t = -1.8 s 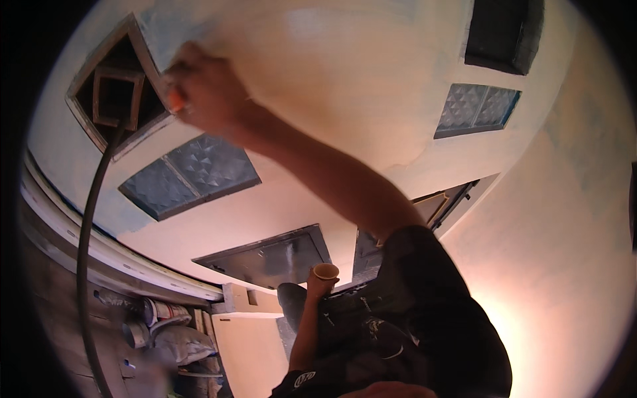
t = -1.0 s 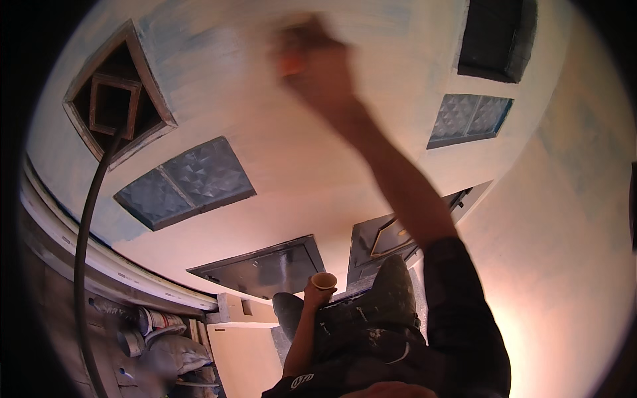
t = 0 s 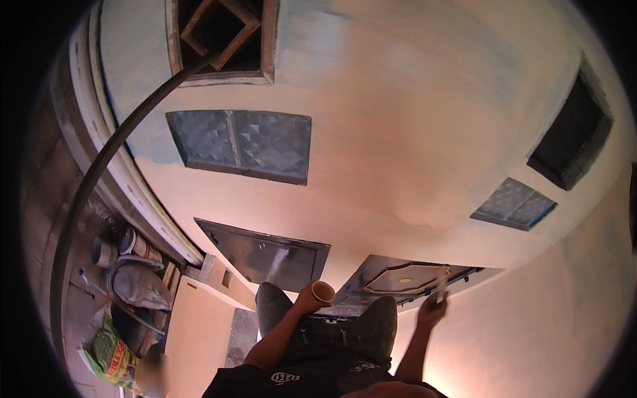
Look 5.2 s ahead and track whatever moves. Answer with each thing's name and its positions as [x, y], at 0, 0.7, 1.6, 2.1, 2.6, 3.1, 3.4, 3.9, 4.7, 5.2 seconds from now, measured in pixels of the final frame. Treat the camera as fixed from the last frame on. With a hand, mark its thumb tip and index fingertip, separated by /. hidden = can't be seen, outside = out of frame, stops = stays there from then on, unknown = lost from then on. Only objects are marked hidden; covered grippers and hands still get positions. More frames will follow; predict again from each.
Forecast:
paintbrush with orange-tipped handle: [441, 290] [390, 295] [368, 300] [366, 301] [351, 309] [343, 314] [340, 316] [338, 315] [346, 309] [358, 301]
small paper cup of paint: [321, 294] [324, 295] [328, 301] [330, 302] [332, 304] [335, 308] [335, 310] [335, 310] [333, 304] [332, 302]
left hand: [330, 305]/[320, 284] [331, 308]/[322, 286] [332, 316]/[329, 288] [333, 318]/[332, 289] [334, 319]/[335, 291] [335, 321]/[340, 297] [335, 320]/[341, 299] [335, 321]/[342, 297] [335, 317]/[337, 291] [333, 316]/[335, 288]
right hand: [444, 294]/[442, 289] [393, 294]/[390, 294] [372, 301]/[372, 299] [369, 301]/[368, 298] [347, 312]/[348, 305] [342, 318]/[338, 310] [342, 319]/[337, 311] [340, 318]/[335, 310] [345, 310]/[344, 304] [359, 300]/[360, 300]

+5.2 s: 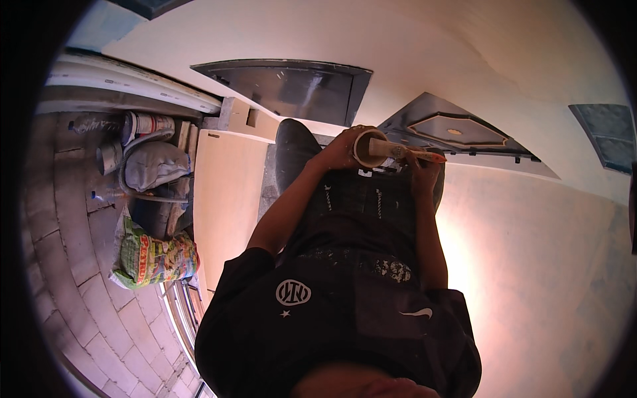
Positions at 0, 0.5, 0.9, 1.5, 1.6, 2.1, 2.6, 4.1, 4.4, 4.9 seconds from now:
right hand: [406, 151]/[406, 150] [405, 153]/[405, 153] [408, 148]/[400, 147] [414, 147]/[403, 146] [412, 148]/[403, 147] [417, 144]/[404, 154] [415, 143]/[404, 153] [399, 155]/[400, 152] stops

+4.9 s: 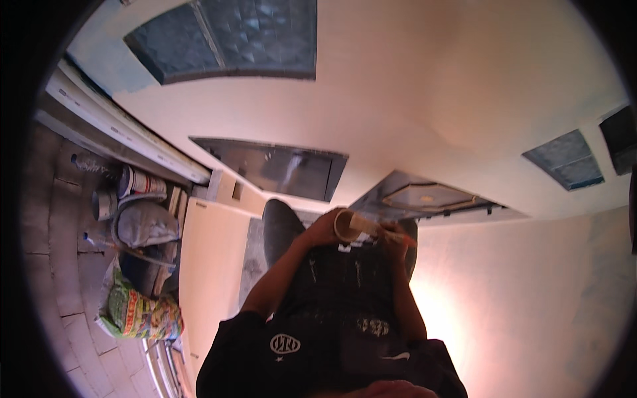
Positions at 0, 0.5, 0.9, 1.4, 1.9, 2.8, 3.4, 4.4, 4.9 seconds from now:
paintbrush with orange-tipped handle: [380, 232] [377, 231] [371, 233] [428, 164] hidden hidden hidden hidden hidden
small paper cup of paint: [346, 226] [347, 225] [347, 224] [344, 221] [342, 219] [342, 218] [336, 218] [334, 213] [343, 217]
left hand: [350, 243]/[351, 214] [349, 242]/[350, 213] [351, 243]/[352, 213] [349, 239]/[347, 208] [348, 235]/[344, 206] [349, 235]/[344, 207] [343, 233]/[338, 206] [342, 228]/[334, 202] [349, 232]/[343, 206]
right hand: [375, 229]/[377, 228] [369, 228]/[375, 225] [367, 228]/[371, 223] [429, 159]/[430, 159] unknown

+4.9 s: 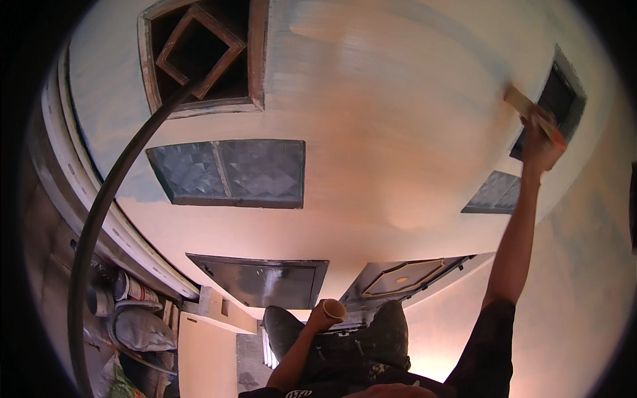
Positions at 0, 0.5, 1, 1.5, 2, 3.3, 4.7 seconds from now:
paintbrush with orange-tipped handle: [533, 115] outside [535, 93] outside [526, 83] [449, 59] [515, 137]
small paper cup of paint: [333, 310] [322, 307] [328, 309] [321, 307] [328, 309] stops
left hand: [341, 321]/[331, 302] [333, 316]/[320, 299] [340, 319]/[328, 301] [332, 316]/[318, 299] [338, 320]/[326, 302] [336, 316]/[323, 298] [339, 320]/[328, 301]
right hand: [527, 107]/[529, 103] outside [528, 84]/[531, 82] outside [516, 75]/[520, 77] [442, 57]/[444, 44] [508, 127]/[511, 124]

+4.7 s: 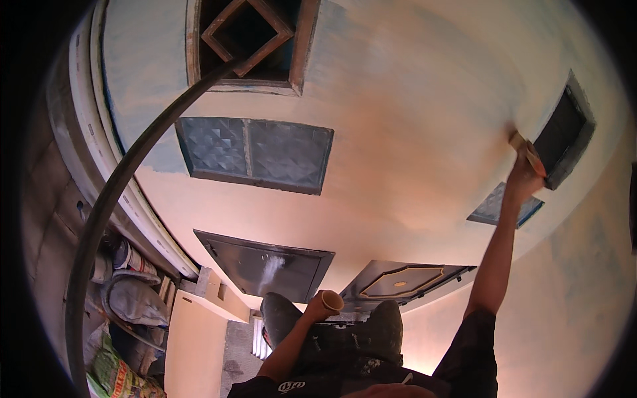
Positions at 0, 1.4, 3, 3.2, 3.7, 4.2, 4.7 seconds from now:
paintbrush with orange-tipped handle: [527, 153] [370, 0] [547, 202] [461, 274] [393, 297] [386, 298] [384, 297]
right hand: [522, 143]/[525, 142] [370, 5]/[375, 17] [541, 201]/[548, 197] [459, 276]/[461, 270] [391, 296]/[388, 293] [379, 301]/[381, 296] [386, 296]/[381, 295]

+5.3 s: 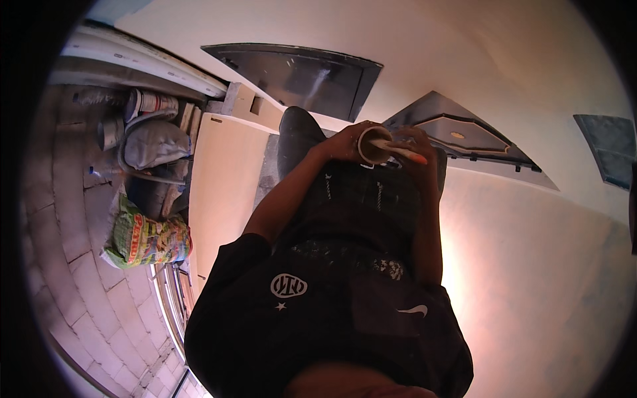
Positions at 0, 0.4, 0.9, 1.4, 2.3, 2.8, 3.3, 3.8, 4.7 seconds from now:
paintbrush with orange-tipped handle: [394, 150] [381, 150] [379, 147] [404, 144] [409, 145] [404, 146] [404, 148] [408, 147] [410, 142]
small paper cup of paint: [374, 145] [375, 148] [376, 148] [376, 142] [374, 142] [373, 140] [372, 140] [371, 135] [371, 132]
left hand: [374, 165]/[385, 130] [372, 166]/[387, 135] [372, 166]/[386, 132] [374, 162]/[384, 125] [372, 161]/[380, 125] [372, 160]/[379, 123] [374, 159]/[379, 125] [375, 156]/[374, 121] [374, 154]/[376, 118]
right hand: [393, 153]/[391, 142] [380, 153]/[376, 145] [378, 151]/[376, 140] [397, 147]/[401, 137] [403, 142]/[405, 142] [400, 143]/[399, 143] [400, 144]/[401, 143] [403, 146]/[405, 144] [407, 141]/[405, 140]

